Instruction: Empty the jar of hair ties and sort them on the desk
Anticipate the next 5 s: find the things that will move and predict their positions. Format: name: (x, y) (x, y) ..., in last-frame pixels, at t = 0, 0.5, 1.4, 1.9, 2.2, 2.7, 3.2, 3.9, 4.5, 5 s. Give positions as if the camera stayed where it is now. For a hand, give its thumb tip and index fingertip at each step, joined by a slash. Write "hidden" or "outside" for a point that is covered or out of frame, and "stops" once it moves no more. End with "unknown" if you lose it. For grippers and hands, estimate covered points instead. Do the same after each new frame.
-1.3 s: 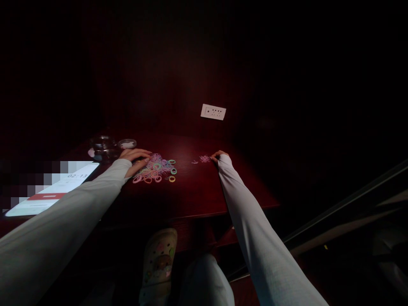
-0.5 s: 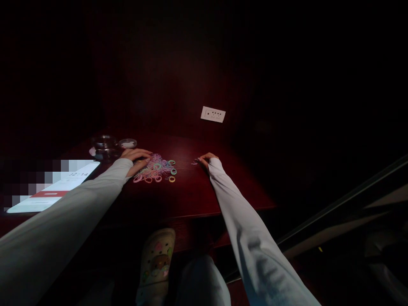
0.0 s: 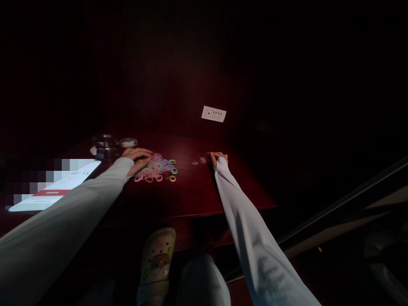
right hand: (210, 151)/(206, 154) (209, 152)/(206, 160) (204, 149)/(204, 152) (196, 153)/(196, 157) (194, 163)/(199, 160) (191, 157)/(194, 159) (214, 157)/(208, 156) (204, 159)/(208, 150) (205, 158)/(204, 156) (202, 159)/(199, 157)

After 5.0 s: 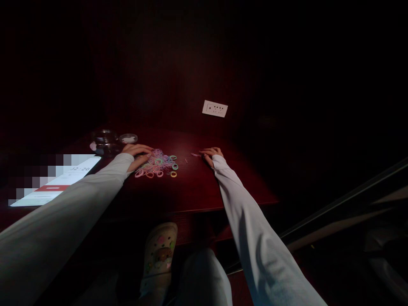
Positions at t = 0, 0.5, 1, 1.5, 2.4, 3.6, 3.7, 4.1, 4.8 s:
right hand: (203, 154)/(200, 152) (206, 152)/(203, 151) (203, 148)/(203, 151) (183, 158)/(188, 159) (190, 155)/(192, 159) unknown

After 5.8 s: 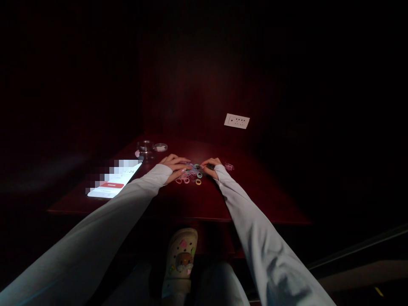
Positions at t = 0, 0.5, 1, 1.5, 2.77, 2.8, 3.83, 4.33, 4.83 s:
small purple elastic hair tie: hidden hidden hidden hidden (194, 164) (194, 164) (233, 152) (236, 163) (232, 169)
right hand: (199, 166)/(199, 167) (198, 169)/(199, 169) (195, 169)/(195, 168) (192, 170)/(195, 171) (191, 163)/(192, 166) (190, 163)/(192, 167) (236, 150)/(234, 154) (237, 161)/(235, 166) (231, 168)/(233, 169)

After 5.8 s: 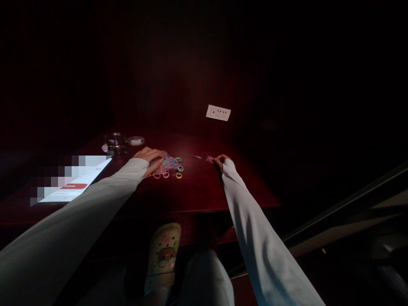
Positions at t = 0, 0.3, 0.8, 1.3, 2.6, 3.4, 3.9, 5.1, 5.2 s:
right hand: (213, 158)/(215, 161) (212, 162)/(215, 164) (212, 157)/(215, 160) (213, 156)/(215, 160) (213, 151)/(213, 162) (205, 150)/(203, 159) (204, 152)/(200, 159) stops

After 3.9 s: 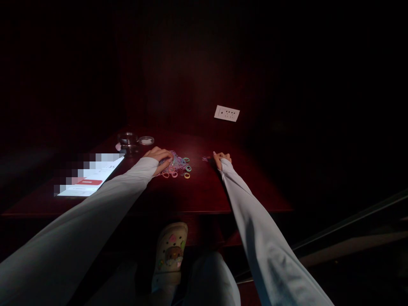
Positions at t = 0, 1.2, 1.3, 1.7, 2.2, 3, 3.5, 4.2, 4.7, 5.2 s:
right hand: (212, 152)/(208, 159) (214, 153)/(209, 158) (211, 154)/(208, 159) (211, 154)/(209, 161) (211, 155)/(209, 161) (211, 154)/(206, 160) (210, 158)/(208, 160) (209, 161)/(210, 162) (212, 155)/(213, 159) (213, 156)/(212, 158)

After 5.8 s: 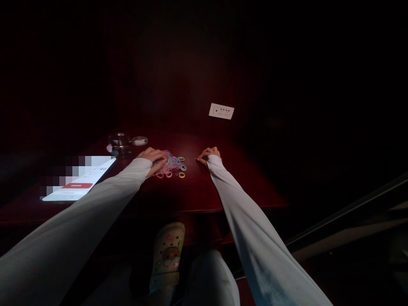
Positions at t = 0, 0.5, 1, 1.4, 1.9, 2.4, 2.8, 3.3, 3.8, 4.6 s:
right hand: (195, 157)/(197, 159) (210, 153)/(210, 156) (216, 152)/(213, 154) (207, 160)/(207, 159) (217, 153)/(219, 156) (224, 148)/(219, 151) (209, 153)/(206, 157) (204, 154)/(203, 154) (199, 153)/(202, 157) (212, 149)/(210, 157)

